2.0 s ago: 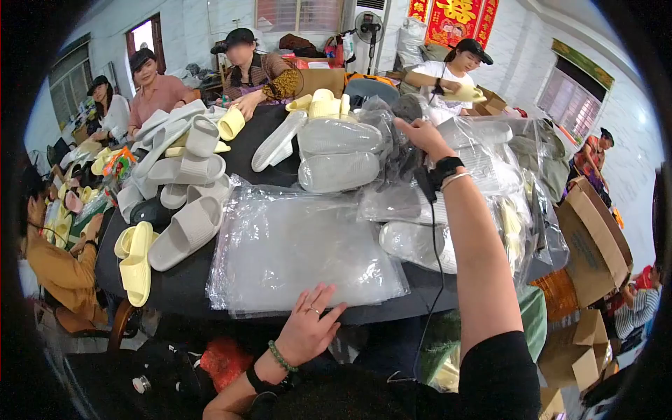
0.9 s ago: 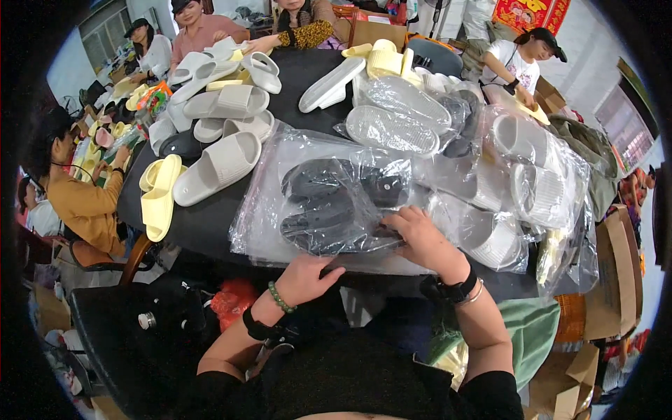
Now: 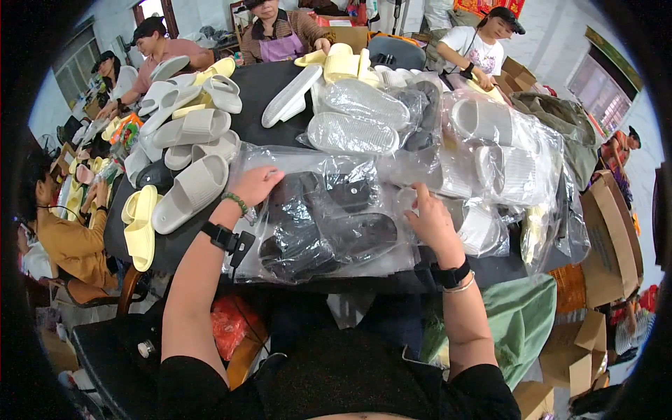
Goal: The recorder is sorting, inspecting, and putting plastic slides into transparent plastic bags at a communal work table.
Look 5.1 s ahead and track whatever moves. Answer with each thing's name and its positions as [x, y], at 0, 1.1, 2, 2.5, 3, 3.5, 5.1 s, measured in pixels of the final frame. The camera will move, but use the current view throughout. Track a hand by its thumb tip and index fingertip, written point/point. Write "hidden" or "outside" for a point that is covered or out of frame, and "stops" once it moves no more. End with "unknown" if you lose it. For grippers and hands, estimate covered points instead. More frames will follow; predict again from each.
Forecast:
pair of black slides: [326, 223] [292, 207] [308, 213] [307, 213] [317, 209] [318, 215] [351, 214]
clear plastic bag: [323, 218] [288, 196] [298, 217] [301, 216] [312, 211] [312, 218] [322, 204]
left hand: [283, 174]/[273, 170] [241, 215]/[258, 210] [326, 276]/[341, 289] [246, 210]/[236, 201] [249, 204]/[249, 221] [257, 209]/[255, 214] [206, 182]/[211, 167]
right hand: [408, 210]/[417, 187] [374, 128]/[381, 95] [400, 210]/[408, 198] [372, 230]/[381, 209] [380, 223]/[388, 199] [379, 146]/[391, 123] [367, 195]/[370, 179]

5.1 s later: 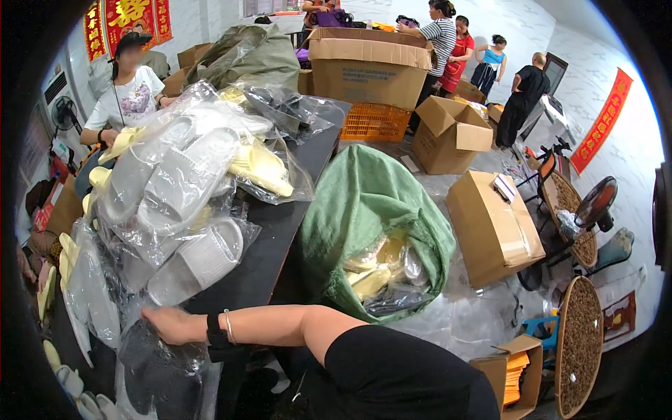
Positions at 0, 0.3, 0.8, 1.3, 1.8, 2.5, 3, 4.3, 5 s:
pair of black slides: [160, 373] [162, 363] [163, 365] [163, 365] [163, 365] [163, 365] [165, 363] hidden [157, 391]
clear plastic bag: [162, 370] [164, 362] [166, 364] [161, 367] [165, 366] [167, 357] [166, 360] [179, 368] [179, 368]
left hand: outside/[126, 419] outside/[132, 412] [120, 419]/[112, 408] [128, 419]/[110, 404] outside/[137, 412] [146, 400]/[127, 363] [162, 377]/[143, 357] [125, 353]/[120, 337] [172, 387]/[165, 386]
right hand: [164, 329]/[152, 318] [172, 319]/[163, 312] [199, 341]/[155, 322] [207, 351]/[155, 319] [208, 345]/[154, 315] [177, 312]/[161, 292] [166, 307]/[154, 295] [185, 370]/[156, 345] [213, 363]/[185, 357]

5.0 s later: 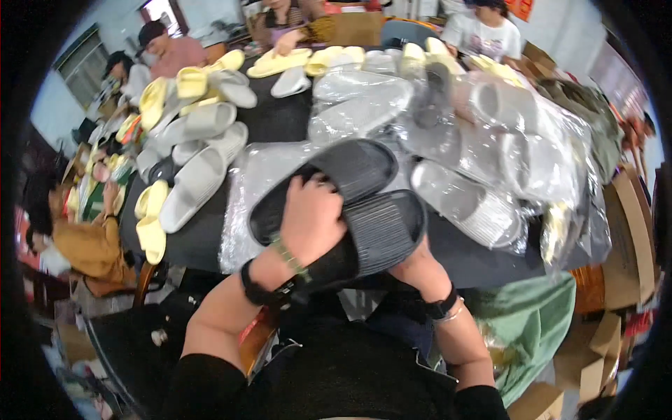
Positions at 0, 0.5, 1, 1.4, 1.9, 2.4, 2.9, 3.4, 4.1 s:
pair of black slides: [341, 212] [277, 207] [257, 207] [258, 203] [258, 199] [166, 147] [161, 171] stops
left hand: [333, 218]/[328, 209] [285, 192]/[268, 191] [258, 190]/[242, 193] [261, 187]/[245, 192] [258, 193]/[247, 193] [157, 153]/[154, 148] [164, 151]/[151, 138] outside [233, 407]/outside
right hand: [377, 250]/[370, 220] [377, 249]/[398, 211] [342, 212]/[339, 174] [374, 181]/[389, 150] [370, 253]/[373, 214] [366, 251]/[371, 212] [378, 249]/[381, 210] [384, 232]/[380, 207] [381, 242]/[380, 211]

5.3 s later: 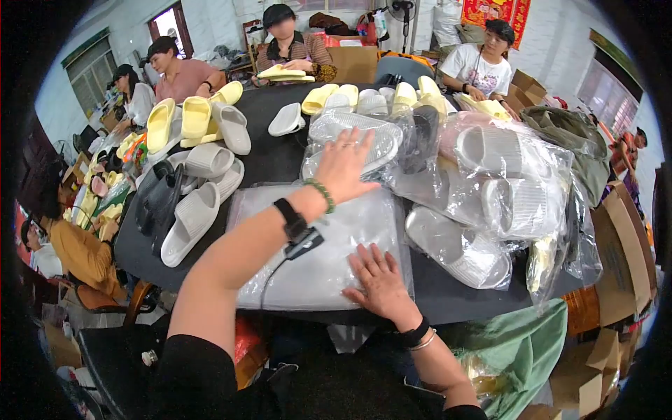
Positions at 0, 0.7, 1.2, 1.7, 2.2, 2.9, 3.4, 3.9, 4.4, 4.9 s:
pair of light grey slides: [352, 147] [335, 101] [317, 233] [323, 234] stops
clear plastic bag: [354, 147] [339, 96] [302, 236] [309, 239] [316, 240] stops
left hand: [372, 181]/[371, 130] [306, 79]/[307, 63] [245, 233]/[245, 221] [231, 221]/[221, 214] [257, 254]/[247, 247] [268, 236]/[265, 239] [261, 230]/[260, 241] [241, 238]/[248, 245] [277, 185]/[274, 203] [242, 183]/[259, 190]
right hand: [347, 290]/[356, 255] [345, 289]/[352, 255] [353, 293]/[360, 254] [394, 252]/[391, 243] [380, 267]/[398, 233] [395, 271]/[404, 237] [399, 272]/[404, 239] [396, 271]/[400, 243] [375, 204]/[382, 191] [371, 211]/[385, 191]

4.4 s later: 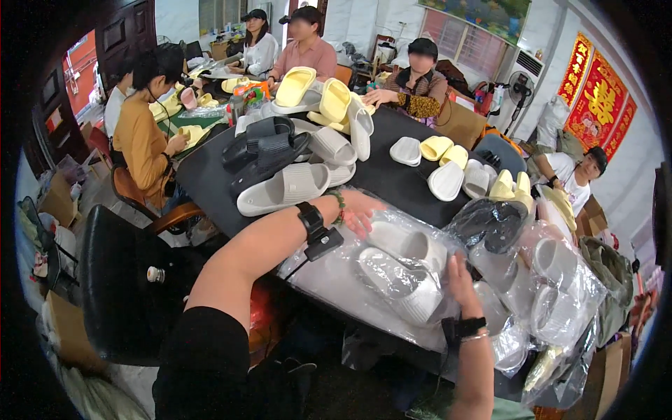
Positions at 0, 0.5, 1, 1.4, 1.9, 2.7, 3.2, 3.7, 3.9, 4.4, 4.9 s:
pair of light grey slides: [402, 268] [402, 268] [402, 268] [402, 268] [402, 268] [402, 268] [402, 268] [393, 259] [356, 238] [283, 130] [406, 245]
left hand: [383, 204]/[364, 215] [355, 184]/[364, 199] [352, 202]/[355, 208] [397, 259]/[410, 244] [408, 363]/[432, 341] [335, 226]/[346, 217] [398, 264]/[420, 249] [392, 257]/[389, 247] [356, 239]/[350, 231] [291, 128]/[278, 127] [422, 246]/[413, 233]
right hand: [451, 261]/[456, 253] [442, 266]/[458, 254] [423, 310]/[446, 282] [465, 277]/[458, 258] [452, 268]/[446, 248] [439, 324]/[451, 296] [435, 326]/[451, 296] stops

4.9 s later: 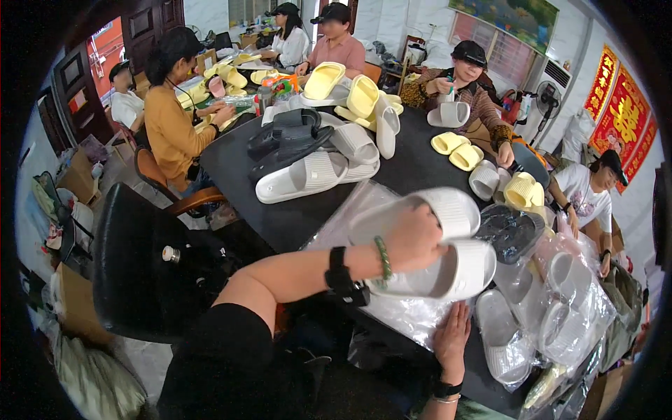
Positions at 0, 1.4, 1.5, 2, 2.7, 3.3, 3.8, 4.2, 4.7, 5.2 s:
pair of light grey slides: [425, 247] [395, 258] [396, 259] [395, 258] [382, 247] [306, 102] [295, 116] [287, 117] stops
left hand: [441, 250]/[433, 236] [389, 260]/[389, 245] [389, 261]/[389, 248] [400, 266]/[393, 248] [392, 248]/[380, 238] [317, 104]/[299, 105] [320, 113]/[305, 110] [402, 272]/[410, 242] [396, 305]/[406, 279] [380, 331]/[408, 298]
right hand: [445, 329]/[460, 303] [444, 331]/[459, 305] [444, 331]/[459, 305] [446, 331]/[460, 306] [445, 330]/[458, 306] [447, 332]/[460, 308] [448, 330]/[462, 307] [450, 324]/[459, 306] [454, 321]/[473, 298] [417, 331]/[439, 307]

